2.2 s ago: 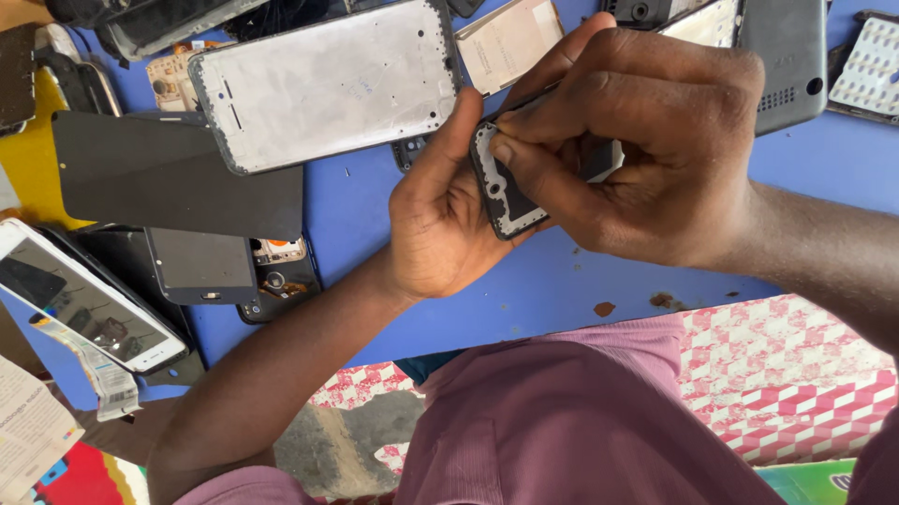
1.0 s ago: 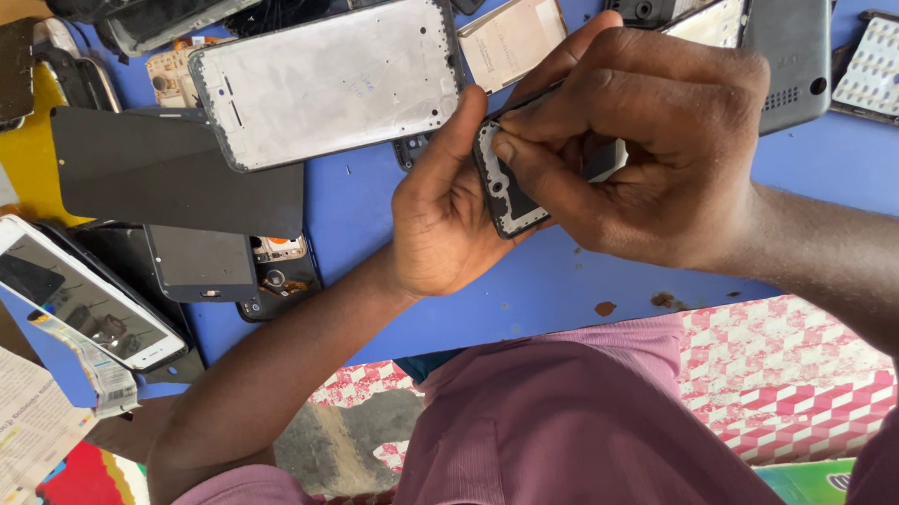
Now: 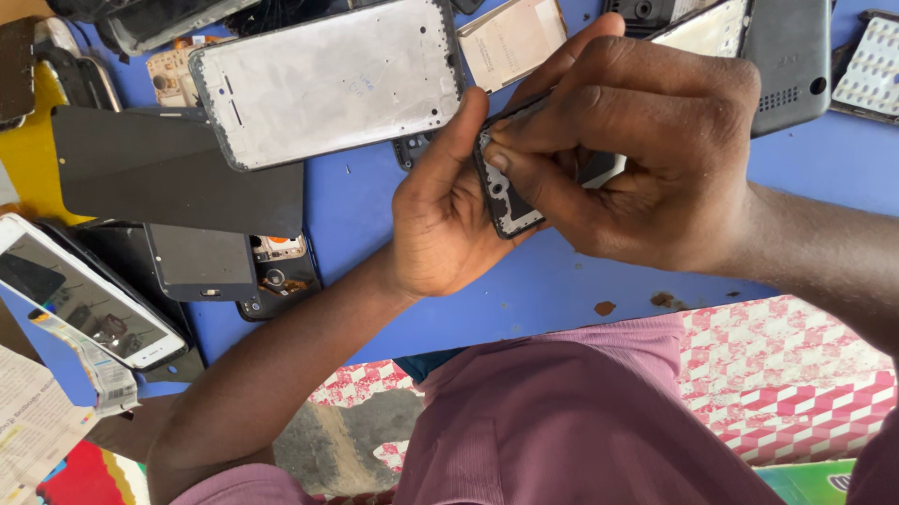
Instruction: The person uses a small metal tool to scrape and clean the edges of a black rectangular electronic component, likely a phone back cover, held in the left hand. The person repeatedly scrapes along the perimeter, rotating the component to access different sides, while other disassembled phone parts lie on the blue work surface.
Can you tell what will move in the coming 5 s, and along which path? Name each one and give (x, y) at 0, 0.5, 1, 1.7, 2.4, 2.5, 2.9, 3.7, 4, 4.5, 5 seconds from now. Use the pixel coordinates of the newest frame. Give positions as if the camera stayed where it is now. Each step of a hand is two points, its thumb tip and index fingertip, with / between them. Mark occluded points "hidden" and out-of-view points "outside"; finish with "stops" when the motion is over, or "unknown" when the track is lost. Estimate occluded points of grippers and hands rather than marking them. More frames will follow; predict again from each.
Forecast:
left hand: (466, 99)/(568, 124) (464, 93)/(565, 102) (463, 99)/(569, 130) (466, 94)/(564, 128) (465, 96)/(571, 112) (463, 97)/(568, 110) (468, 96)/(567, 128) (464, 95)/(566, 116) (468, 96)/(568, 123) (466, 93)/(568, 89) (467, 97)/(563, 139)

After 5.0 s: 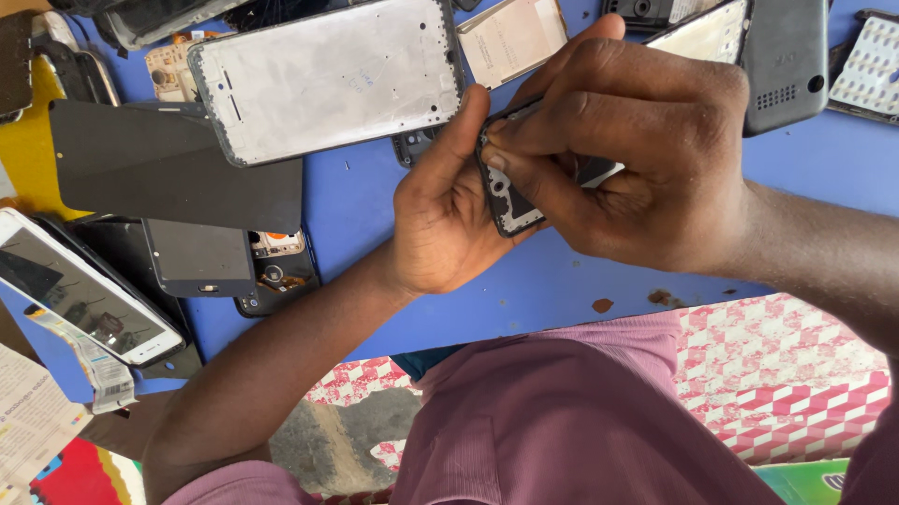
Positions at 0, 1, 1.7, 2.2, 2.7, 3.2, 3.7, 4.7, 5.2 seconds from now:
black and silver phone frame with dark patch: (620, 118) (608, 120) (588, 113) (589, 111) (543, 160) (491, 254) (491, 261) stops
small thin metal tool: (487, 133) (493, 120) (491, 96) (484, 97) (543, 73) (525, 129) (539, 152) stops
left hand: (467, 97)/(561, 140) (457, 78)/(578, 38) (446, 75)/(566, 34) (453, 74)/(572, 33) (518, 162)/(524, 72) (515, 203)/(505, 123) (506, 204)/(497, 146) (510, 208)/(500, 149) (512, 210)/(500, 149)
right hand: (503, 146)/(523, 139) (512, 128)/(505, 90) (507, 108)/(516, 90) (500, 100)/(500, 82) (581, 75)/(587, 60) (545, 120)/(539, 116) (560, 138)/(550, 141) (556, 150)/(553, 136) (550, 154)/(546, 140)

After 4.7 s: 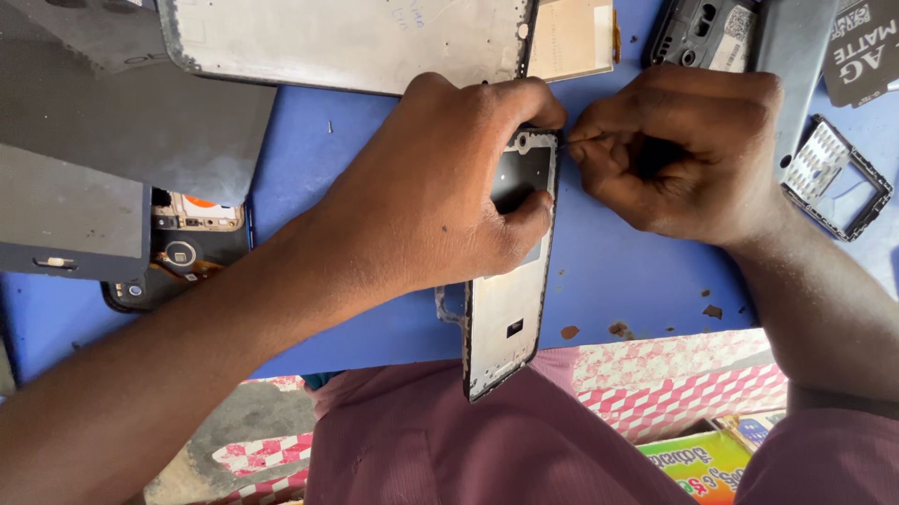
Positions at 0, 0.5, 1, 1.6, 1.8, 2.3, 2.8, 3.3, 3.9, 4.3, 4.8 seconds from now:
black and silver phone frame with dark patch: (511, 260) (509, 260) (512, 260) (513, 259) (513, 259) (512, 259) (519, 262) (623, 178) (685, 110) (679, 147) (670, 135)
small thin metal tool: (570, 142) (568, 145) (574, 143) (570, 141) (571, 140) (570, 134) (582, 137) (670, 82) (654, 114) (643, 105) (577, 159)
left hand: (541, 197)/(550, 126) (540, 200)/(549, 126) (545, 198)/(553, 126) (544, 199)/(555, 126) (545, 201)/(555, 126) (542, 199)/(552, 127) (546, 200)/(560, 123) (557, 139)/(559, 59) (550, 182)/(548, 19) (566, 215)/(604, 126) (555, 218)/(600, 118)
right hand: (585, 144)/(591, 128) (580, 147)/(585, 131) (588, 140)/(593, 131) (579, 138)/(585, 126) (587, 133)/(586, 120) (585, 131)/(592, 123) (597, 140)/(601, 129) (698, 78)/(713, 62) (678, 122)/(709, 107) (668, 112)/(690, 96) (583, 166)/(610, 153)

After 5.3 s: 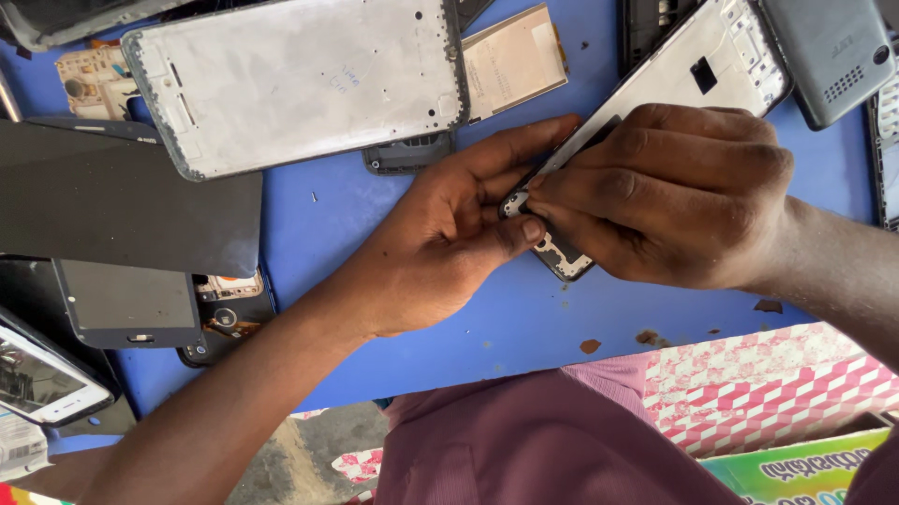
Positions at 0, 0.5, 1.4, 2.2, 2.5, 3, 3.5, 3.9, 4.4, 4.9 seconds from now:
small thin metal tool: (527, 199) (524, 204) (519, 205) (517, 191) (510, 199) (511, 204) (514, 210) (515, 205) (509, 207) (508, 213)
left hand: (542, 230)/(577, 129) (542, 234)/(575, 133) (540, 233)/(573, 128) (523, 248)/(566, 122) (522, 253)/(572, 122) (522, 251)/(569, 130) (521, 248)/(578, 126) (519, 248)/(571, 129) (528, 244)/(576, 123) (533, 243)/(575, 124)
right hand: (543, 189)/(553, 183) (543, 194)/(547, 196) (555, 185)/(543, 196) (538, 193)/(536, 191) (533, 211)/(533, 213) (534, 215)/(528, 216) (533, 211)/(537, 215) (521, 208)/(536, 208) (525, 215)/(531, 216) (526, 221)/(529, 224)

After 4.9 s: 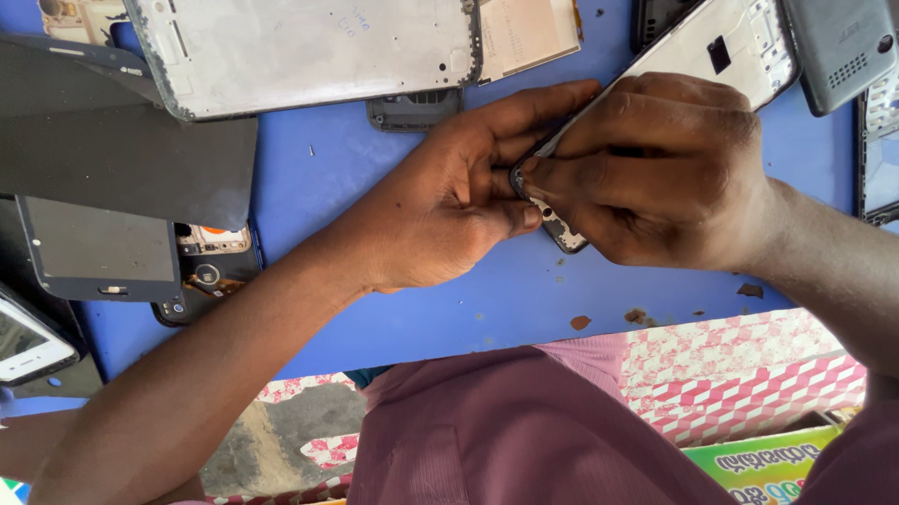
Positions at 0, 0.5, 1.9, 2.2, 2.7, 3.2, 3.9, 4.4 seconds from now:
black and silver phone frame with dark patch: (652, 107) (656, 104) (653, 103) (653, 104) (659, 105) (651, 105) (636, 116) (634, 119)
small thin metal tool: (523, 178) (530, 165) (522, 170) (522, 176) (529, 187) (548, 138) (524, 147) (521, 153)
right hand: (540, 188)/(545, 189) (546, 171)/(556, 170) (541, 174)/(553, 179) (542, 180)/(546, 186) (567, 181)/(549, 192) (551, 160)/(543, 161) (554, 197)/(521, 167) (543, 189)/(515, 177)

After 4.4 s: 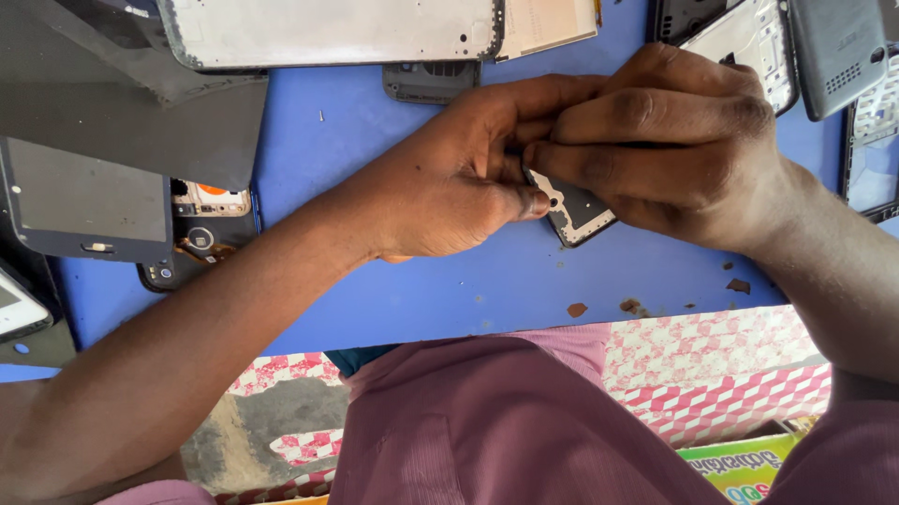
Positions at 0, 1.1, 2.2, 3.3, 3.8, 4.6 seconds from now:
black and silver phone frame with dark patch: (660, 114) (665, 111) (680, 109) (685, 107) (699, 105) (688, 120)
small thin metal tool: (548, 139) (551, 139) (576, 130) (555, 102) (590, 92) (577, 72)
left hand: (553, 203)/(623, 97) (557, 201)/(625, 101) (559, 201)/(626, 92) (562, 194)/(634, 49) (571, 200)/(634, 38) (575, 189)/(625, 33)
right hand: (564, 178)/(542, 161) (569, 165)/(545, 164) (604, 123)/(595, 110) (591, 154)/(548, 124) (592, 146)/(577, 126) (600, 108)/(586, 96)

